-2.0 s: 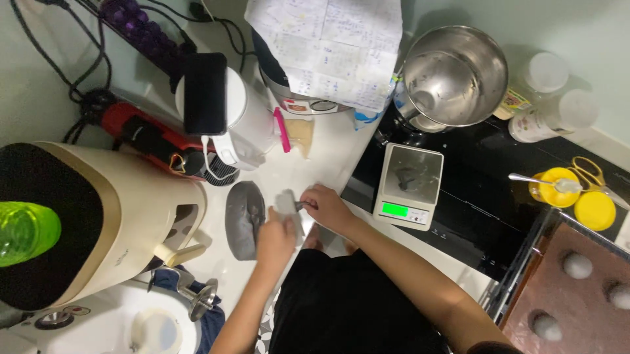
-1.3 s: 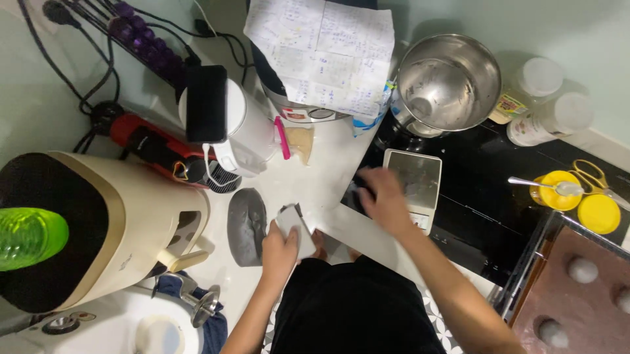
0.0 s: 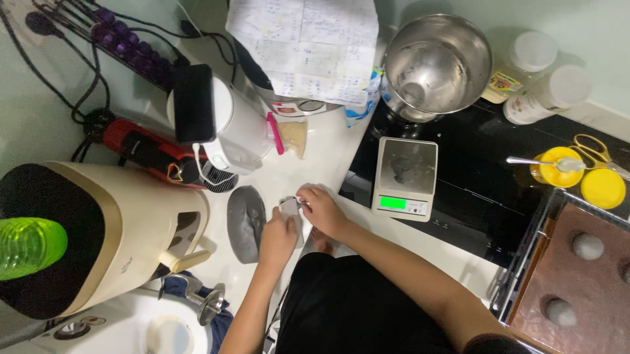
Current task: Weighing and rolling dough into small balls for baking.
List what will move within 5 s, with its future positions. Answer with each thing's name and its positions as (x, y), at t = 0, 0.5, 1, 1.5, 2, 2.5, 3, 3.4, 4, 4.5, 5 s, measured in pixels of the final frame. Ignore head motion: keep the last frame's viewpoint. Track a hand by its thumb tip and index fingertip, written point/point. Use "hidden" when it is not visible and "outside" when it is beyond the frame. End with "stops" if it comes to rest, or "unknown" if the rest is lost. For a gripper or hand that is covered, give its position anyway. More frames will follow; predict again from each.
white dough scraper: (290, 215) (295, 239) (287, 201) (274, 221) (281, 211) stops
grey dough ball: (406, 169) (406, 169) (406, 169) (406, 169) (406, 169) (415, 176) (423, 205) (386, 242) (434, 319) outside outside
left hand: (291, 218)/(280, 212) (296, 236)/(292, 234) (287, 200)/(282, 198) (273, 220)/(268, 218) (282, 211)/(262, 204) (408, 182)/(415, 153) (435, 214)/(441, 183) (414, 266)/(413, 250) (459, 346)/(462, 353) outside/(614, 351) outside
right hand: (304, 205)/(299, 195) (394, 174)/(397, 157) (301, 200)/(291, 189) (301, 207)/(291, 195) (355, 183)/(352, 172) (427, 192)/(433, 172) (466, 165)/(402, 157) (461, 201)/(363, 183) (578, 332)/(465, 245) outside/(615, 326) outside

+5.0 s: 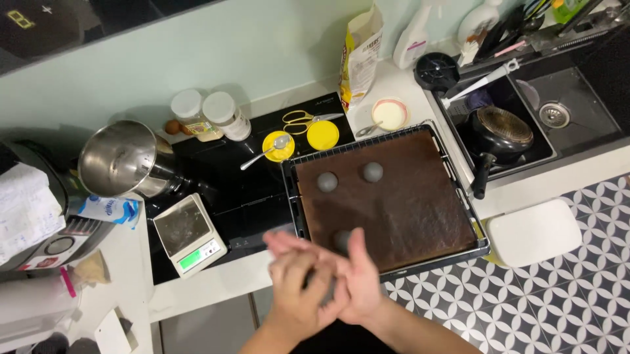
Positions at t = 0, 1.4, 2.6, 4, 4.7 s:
grey dough ball: (319, 283) (308, 313) (312, 313) (286, 283) (310, 308)
left hand: (347, 293)/(339, 277) (326, 313)/(317, 304) (336, 314)/(325, 302) (312, 287)/(299, 278) (327, 305)/(315, 302)
right hand: (366, 227)/(280, 237) (327, 222)/(236, 234) (333, 222)/(240, 230) (314, 236)/(231, 245) (325, 234)/(234, 241)

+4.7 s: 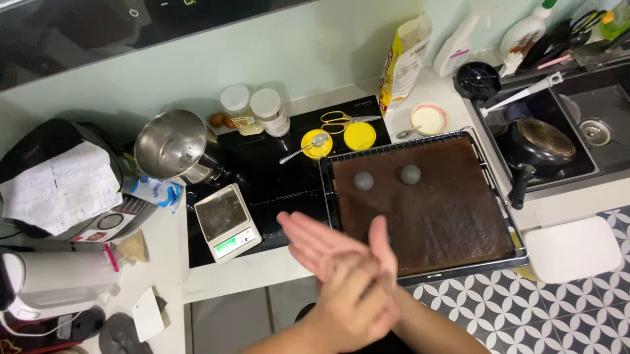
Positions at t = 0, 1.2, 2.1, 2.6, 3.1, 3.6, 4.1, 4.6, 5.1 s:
grey dough ball: (364, 288) (368, 279) (367, 279) (348, 240) (357, 271) (368, 281) (354, 263) (364, 282) (366, 279)
left hand: (382, 287)/(372, 281) (388, 286)/(382, 272) (389, 287)/(379, 271) (389, 269)/(381, 257) (389, 286)/(383, 266) (391, 281)/(382, 273) (378, 273)/(376, 257) (388, 289)/(385, 273) (383, 269)/(376, 260)
right hand: (389, 216)/(297, 218) (397, 205)/(303, 210) (395, 210)/(302, 213) (384, 196)/(303, 200) (406, 195)/(314, 198) (395, 206)/(300, 211) (399, 212)/(311, 213) (408, 203)/(315, 205) (393, 210)/(302, 213)

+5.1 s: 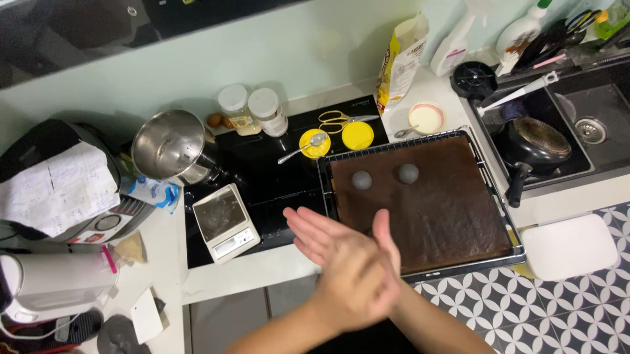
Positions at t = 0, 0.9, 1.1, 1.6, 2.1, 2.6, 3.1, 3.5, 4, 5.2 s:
grey dough ball: (366, 277) (360, 273) (344, 256) (366, 278) (435, 220) (461, 206) (456, 152) (456, 157) (456, 157) (450, 161)
left hand: (383, 267)/(376, 259) (380, 273)/(372, 260) (364, 265)/(362, 248) (386, 292)/(388, 277) (445, 241)/(435, 189) (467, 215)/(466, 199) (458, 167)/(465, 150) (447, 157)/(442, 133) (412, 185)/(425, 168) (460, 171)/(457, 154)
right hand: (392, 208)/(301, 213) (393, 205)/(300, 208) (391, 207)/(300, 206) (425, 216)/(335, 200) (478, 175)/(399, 170) (496, 186)/(446, 189) (465, 207)/(464, 197) (460, 218)/(458, 205) (431, 230)/(424, 202) (450, 221)/(462, 188)

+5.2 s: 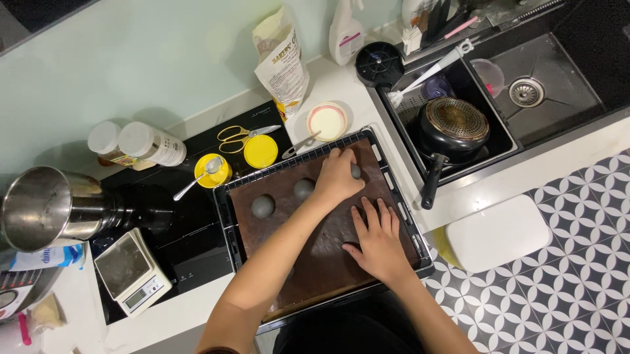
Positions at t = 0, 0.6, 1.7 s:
grey dough ball: (263, 206) (262, 204) (239, 218)
left hand: (358, 184)/(355, 163) (271, 212)/(264, 189) (245, 235)/(222, 213)
right hand: (345, 246)/(355, 207) (337, 232)/(339, 209) (286, 264)/(268, 243)

